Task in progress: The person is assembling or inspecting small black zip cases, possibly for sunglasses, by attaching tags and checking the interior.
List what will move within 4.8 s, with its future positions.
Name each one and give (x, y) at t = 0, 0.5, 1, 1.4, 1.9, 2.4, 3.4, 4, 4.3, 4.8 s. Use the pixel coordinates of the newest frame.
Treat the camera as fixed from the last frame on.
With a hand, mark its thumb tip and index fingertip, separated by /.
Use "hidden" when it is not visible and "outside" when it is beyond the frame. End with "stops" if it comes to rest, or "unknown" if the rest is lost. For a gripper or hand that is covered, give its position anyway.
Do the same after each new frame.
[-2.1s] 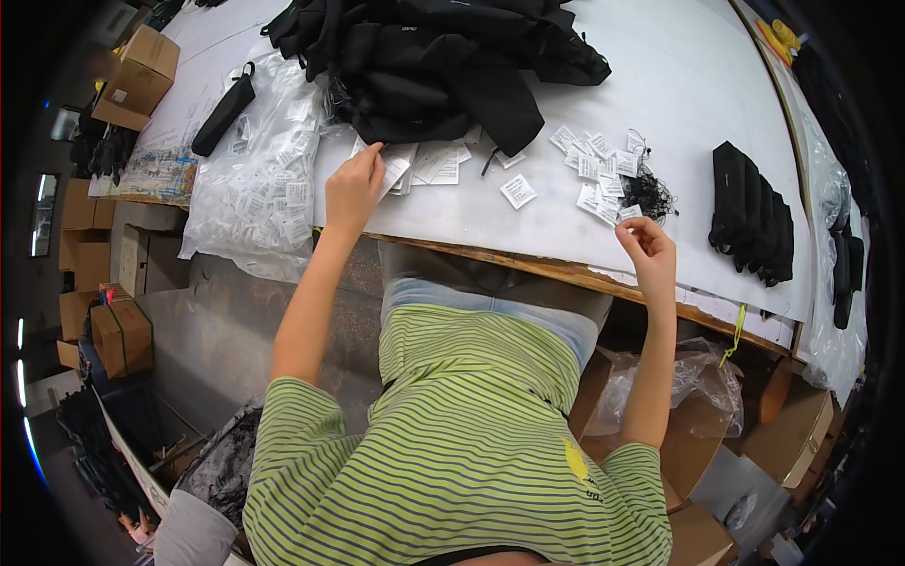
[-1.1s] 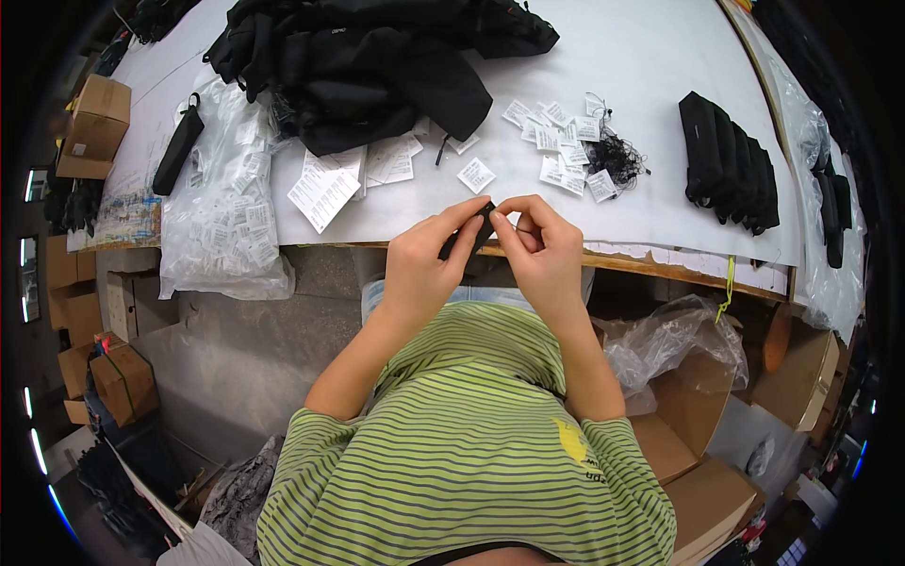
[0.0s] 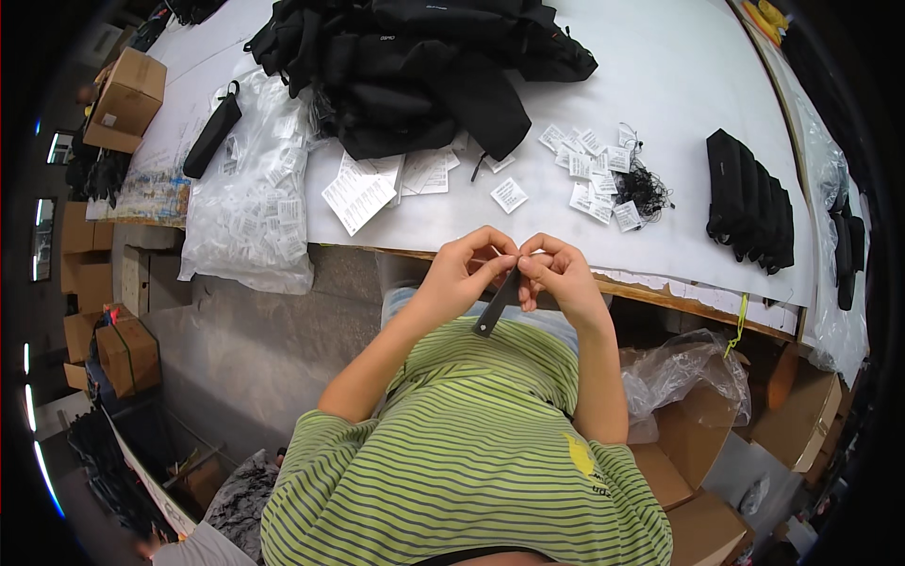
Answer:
black zip case: (399, 137) (393, 132) (423, 131) (475, 166) (478, 178) (478, 178) (478, 178) (482, 187) (512, 179) (520, 224)
black and white hang tags: (498, 300) (490, 277) (488, 255) (500, 240) (509, 260) (524, 233) (504, 276) hidden hidden hidden
thin black tag string: (516, 258) (515, 235) (511, 224) (510, 210) (505, 221) (532, 235) (526, 247) hidden hidden hidden
left hand: (508, 260)/(511, 257) (370, 134)/(337, 117) (421, 131)/(415, 125) (492, 211)/(497, 199) (466, 196)/(460, 194) (520, 244)/(517, 238) (515, 249)/(512, 248) (460, 199)/(448, 189) (477, 206)/(472, 175) (488, 240)/(497, 230)
right hand: (518, 260)/(518, 260) (524, 253)/(520, 261) (514, 237)/(509, 240) (507, 225)/(506, 218) (519, 230)/(524, 224) (545, 230)/(542, 238) (535, 246)/(533, 251) (493, 217)/(508, 196) (505, 193)/(512, 185) (551, 219)/(560, 217)

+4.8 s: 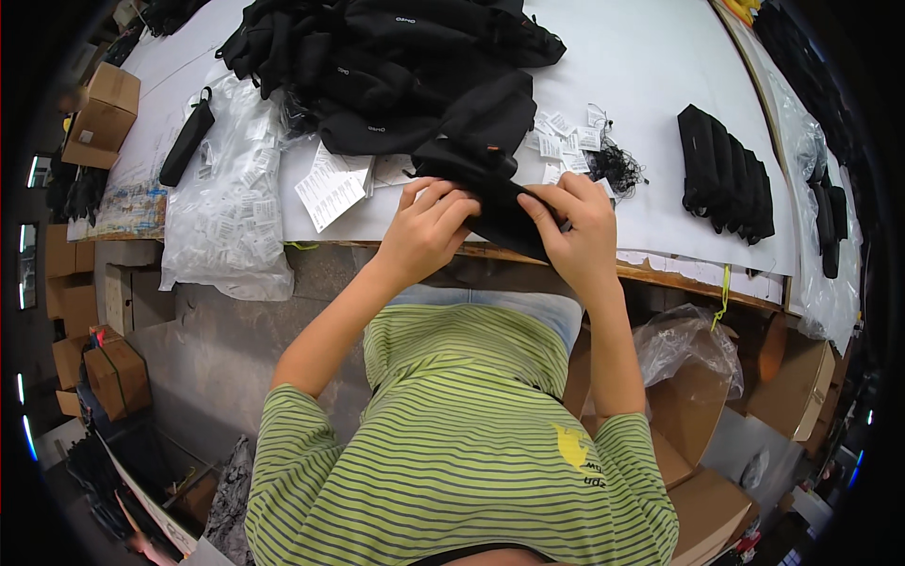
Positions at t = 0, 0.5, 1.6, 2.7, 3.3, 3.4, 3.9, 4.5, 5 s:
black zip case: (492, 205) (474, 248) (476, 313) (504, 312) (525, 312) (545, 288) (529, 194) (533, 259) (541, 275)
small white silica gel packet: hidden hidden hidden (542, 141) (553, 128) (561, 137) hidden hidden hidden
left hand: (463, 225)/(471, 215) (447, 282)/(450, 264) (451, 321)/(445, 303) (484, 331)/(496, 315) (544, 154)/(550, 142) (553, 141)/(551, 132) (484, 189)/(473, 142) (538, 267)/(541, 240) (550, 268)/(555, 249)
right hand: (524, 199)/(533, 197) (495, 233)/(500, 228) (663, 254)/(655, 249) (508, 313)/(520, 312) (555, 345)/(568, 333) (574, 330)/(586, 319) (575, 260)/(589, 245) (595, 197)/(593, 179) (614, 203)/(623, 211)

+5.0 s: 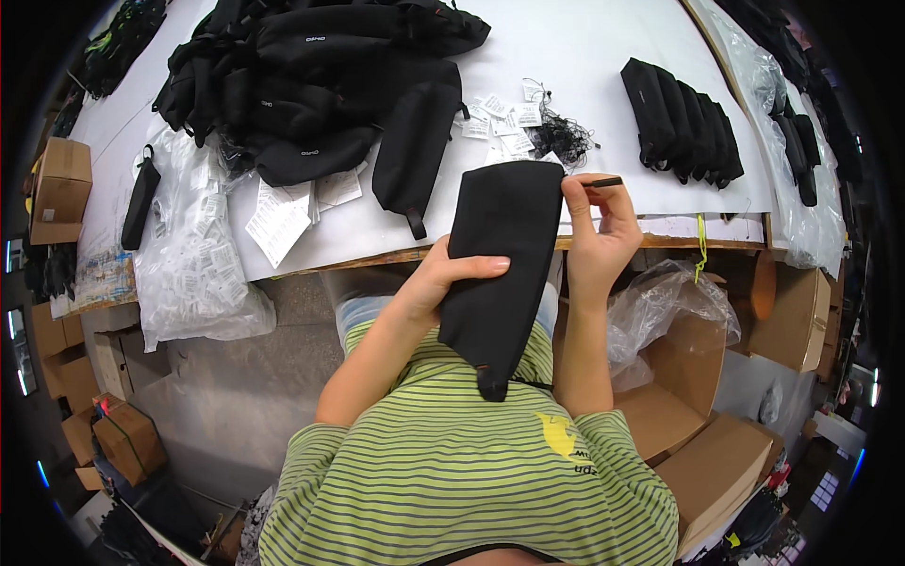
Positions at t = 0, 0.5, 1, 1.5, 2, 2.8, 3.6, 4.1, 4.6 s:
black zip case: (498, 269) (463, 226) (439, 187) (458, 240) (476, 242) (636, 106) stops
black and white hang tags: hidden hidden hidden (279, 221) (279, 221) (285, 214) (258, 223) (316, 232) (402, 243)
thin black tag string: hidden hidden hidden hidden hidden hidden (626, 183) (586, 148) (592, 144)
left hand: (503, 261)/(508, 238) (452, 213)/(469, 202) (425, 175)/(438, 170) (422, 223)/(423, 194) (431, 220)/(433, 206) (285, 215)/(248, 200) (242, 219)/(231, 217) (308, 234)/(294, 215) (388, 240)/(397, 210)
right hand: (559, 180)/(570, 187) (495, 233)/(506, 229) (482, 275)/(463, 222) (539, 247)/(533, 205) (541, 247)/(529, 222) (646, 142)/(657, 125) (654, 204)/(659, 201) (591, 148)/(598, 143) (594, 154)/(600, 153)

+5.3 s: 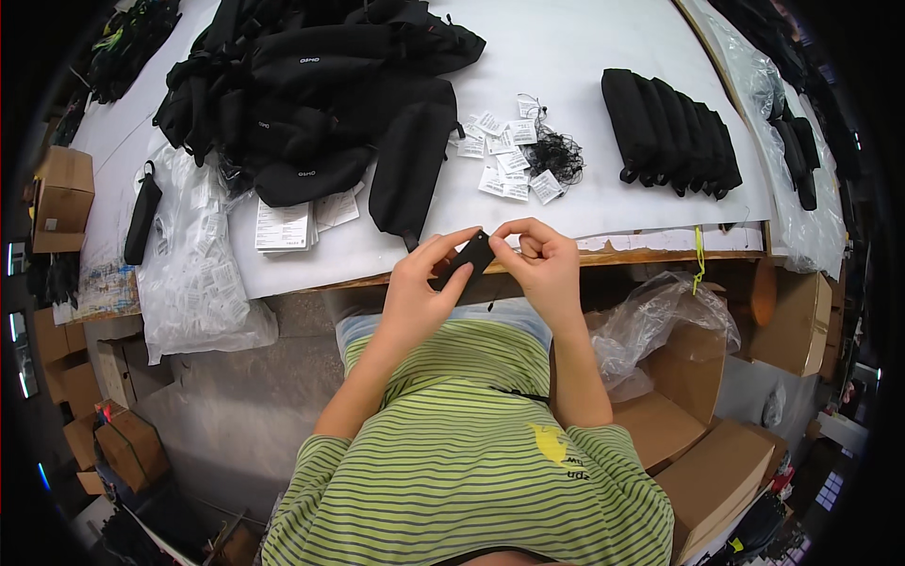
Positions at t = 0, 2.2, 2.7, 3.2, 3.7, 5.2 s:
black zip case: (412, 168) (444, 204) stops
black and white hang tags: (468, 259) (441, 290) (444, 301) (460, 290) (464, 254) (483, 291)
thin black tag string: (488, 236) (442, 264) (432, 274) (457, 267) (458, 267) hidden
left hand: (469, 272)/(477, 230) (430, 275)/(429, 269) (417, 274)/(415, 269) (432, 272)/(431, 268) (451, 276)/(446, 274) (478, 319)/(473, 312)
right hand: (493, 242)/(497, 240) (454, 274)/(454, 264) (441, 286)/(442, 276) (478, 270)/(480, 265) (474, 263)/(469, 264) (511, 246)/(506, 253)

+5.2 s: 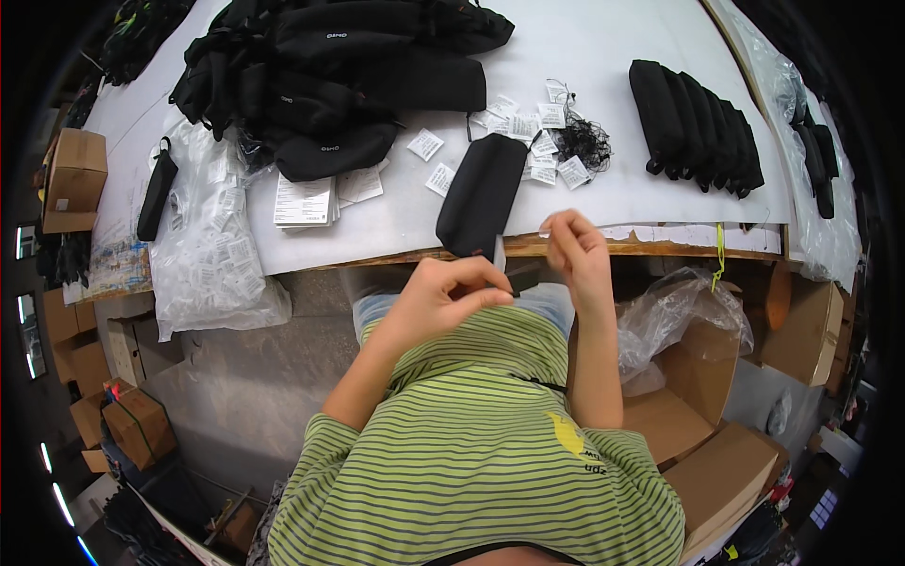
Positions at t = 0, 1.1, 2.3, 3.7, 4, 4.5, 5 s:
black zip case: (481, 194) (487, 252) (470, 335) (475, 302) (479, 305) (471, 287) (474, 315)
black and white hang tags: (512, 272) hidden hidden (598, 215) (599, 214) (604, 202) hidden
left hand: (503, 302)/(499, 295) (467, 263)/(476, 250) (447, 368)/(459, 352) (437, 332)/(436, 322) (439, 336)/(439, 323) (426, 320)/(426, 306) (450, 330)/(449, 318)
right hand: (539, 229)/(533, 236) (524, 249)/(519, 233) (542, 330)/(526, 305) (608, 208)/(595, 226) (610, 205)/(594, 223) (599, 200)/(603, 236) (480, 332)/(506, 308)

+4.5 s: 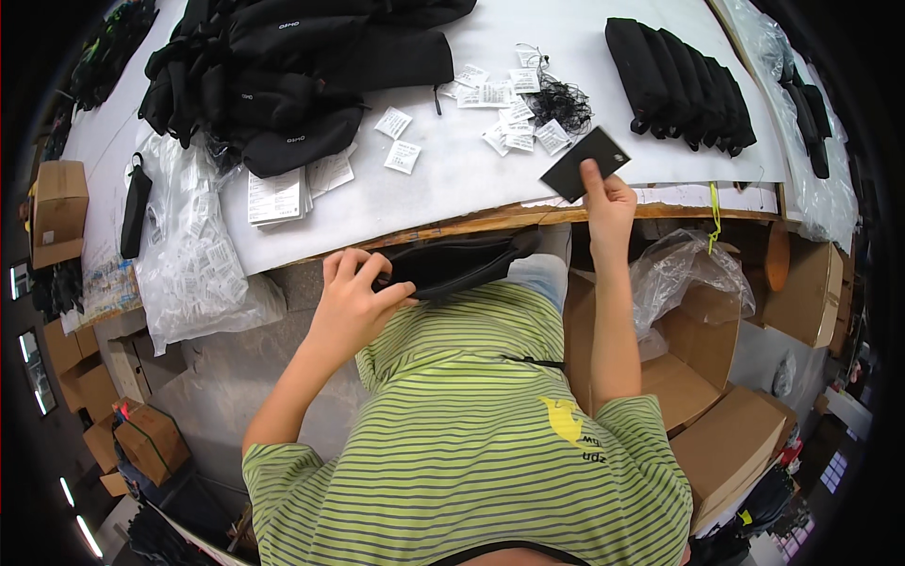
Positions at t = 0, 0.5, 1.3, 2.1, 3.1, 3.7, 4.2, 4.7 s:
black zip case: (450, 266) (457, 294) (468, 248) (387, 214) (456, 240) (408, 208) (425, 195) (462, 224)
small white silica gel packet: (403, 156) (403, 156) (447, 194) hidden hidden hidden hidden hidden
left hand: (409, 304)/(407, 290) (433, 313)/(430, 301) (425, 189)/(418, 173) (378, 212)/(395, 195) (460, 230)/(461, 215) (397, 177)/(417, 176) (395, 188)/(429, 180) (414, 247)/(399, 187)
right hand: (580, 162)/(587, 200) (464, 312)/(491, 284) (511, 278)/(512, 252) (460, 237)/(463, 225) (506, 170)/(508, 160) (481, 294)/(475, 283) (477, 271)/(430, 252) (527, 256)/(505, 196)

